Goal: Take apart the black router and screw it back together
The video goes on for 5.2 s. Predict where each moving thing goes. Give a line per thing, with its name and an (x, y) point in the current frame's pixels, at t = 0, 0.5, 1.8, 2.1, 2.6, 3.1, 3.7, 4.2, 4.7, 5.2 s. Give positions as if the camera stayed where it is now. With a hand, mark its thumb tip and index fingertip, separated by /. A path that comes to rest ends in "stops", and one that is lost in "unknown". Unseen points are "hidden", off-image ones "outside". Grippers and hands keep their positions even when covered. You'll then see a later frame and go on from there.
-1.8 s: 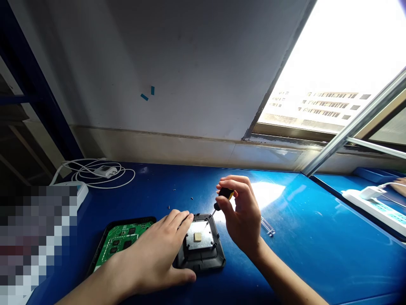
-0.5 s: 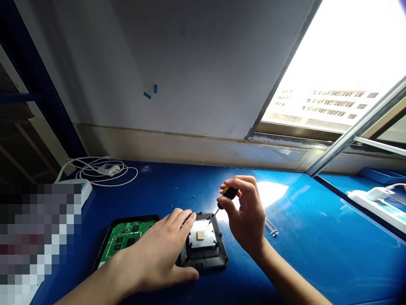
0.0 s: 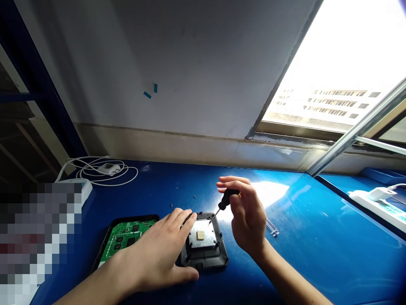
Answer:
right hand: (231, 194)/(224, 186) (236, 192)/(226, 181) (221, 194)/(225, 188) (234, 197)/(225, 183) (235, 197)/(224, 185) (235, 194)/(227, 181) (228, 194)/(224, 182) (226, 195)/(228, 184) (224, 194)/(225, 180) (228, 195)/(233, 181)

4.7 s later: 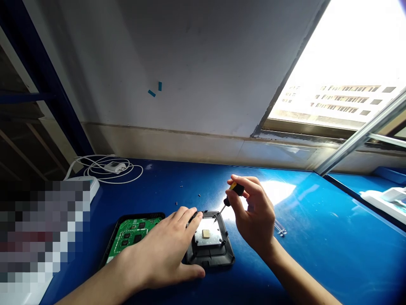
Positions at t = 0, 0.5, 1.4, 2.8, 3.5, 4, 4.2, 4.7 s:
black and yellow screwdriver: (229, 199) (233, 200) (233, 206) (232, 214) (235, 219) (237, 217) (234, 221) (237, 221)
right hand: (231, 192)/(232, 178) (235, 194)/(241, 180) (236, 196)/(244, 177) (240, 202)/(236, 188) (237, 205)/(242, 199) (235, 210)/(240, 198) (232, 207)/(236, 201) (234, 213)/(237, 199)

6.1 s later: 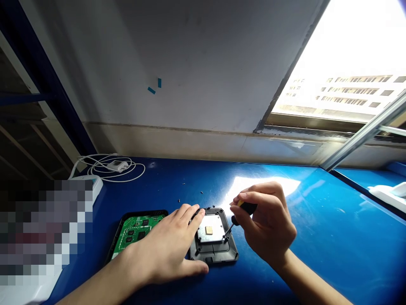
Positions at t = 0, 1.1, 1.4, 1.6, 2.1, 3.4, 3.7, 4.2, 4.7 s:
right hand: (233, 204)/(239, 196) (235, 212)/(243, 196) (260, 202)/(246, 194) (259, 212)/(245, 198) (258, 206)/(242, 195) (250, 210)/(241, 195) (244, 203)/(242, 189) (243, 203)/(241, 194) (237, 210)/(244, 197)

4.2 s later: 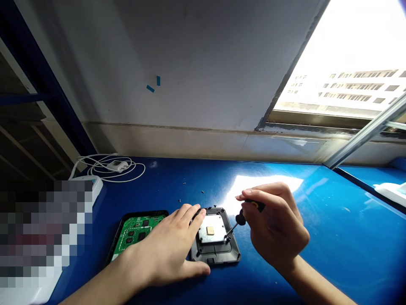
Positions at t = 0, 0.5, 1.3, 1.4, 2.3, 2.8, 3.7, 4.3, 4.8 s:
black and yellow screwdriver: (242, 217) (242, 219) (244, 215) (243, 214) (229, 189) (230, 185) (229, 184) (231, 183) (226, 205)
small black screw: (225, 237) (224, 237) (225, 237) (225, 237) (203, 194) (206, 202) stops
right hand: (245, 203)/(243, 194) (239, 210)/(246, 197) (264, 202)/(246, 191) (259, 204)/(246, 191) (238, 188)/(242, 180) (234, 178)/(236, 173) (236, 173)/(236, 170) (241, 171)/(244, 166) (233, 197)/(242, 178)

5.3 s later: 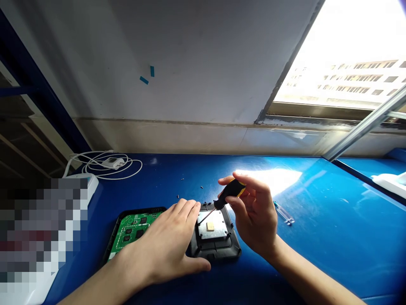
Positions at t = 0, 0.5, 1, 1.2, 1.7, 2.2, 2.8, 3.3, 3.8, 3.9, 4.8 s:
black and yellow screwdriver: (221, 202) (221, 202) (220, 202) (220, 202) (218, 200) (203, 201) (201, 205) (205, 206) stops
left hand: (207, 267)/(201, 206) (208, 268)/(202, 207) (209, 268)/(204, 209) (208, 269)/(203, 210) (208, 267)/(203, 209) (210, 267)/(202, 220) (209, 267)/(202, 219) (209, 268)/(202, 221) (209, 267)/(203, 222) (208, 267)/(203, 221) (209, 267)/(202, 225)
right hand: (226, 195)/(233, 176) (227, 195)/(231, 177) (227, 194)/(231, 177) (228, 194)/(232, 178) (226, 192)/(225, 175) (198, 198)/(201, 183) (202, 193)/(194, 186) (200, 199)/(200, 186) (198, 211)/(200, 193) (195, 208)/(201, 192) (207, 208)/(204, 189)

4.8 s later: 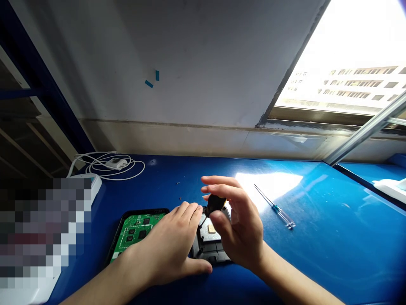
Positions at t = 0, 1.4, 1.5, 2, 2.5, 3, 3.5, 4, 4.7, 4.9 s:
left hand: (211, 269)/(204, 227) (209, 270)/(206, 218) (210, 270)/(205, 221) (209, 269)/(206, 219) (209, 270)/(207, 216) (209, 270)/(207, 217) (209, 271)/(208, 218) (210, 270)/(208, 217) (210, 269)/(205, 221) (210, 269)/(207, 217)
right hand: (211, 210)/(208, 191) (211, 205)/(208, 197) (220, 205)/(210, 193) (214, 206)/(209, 195) (213, 206)/(211, 198) (215, 207)/(211, 204) (215, 208)/(212, 206) (208, 216)/(211, 205) (225, 212)/(214, 198) (211, 215)/(210, 205)

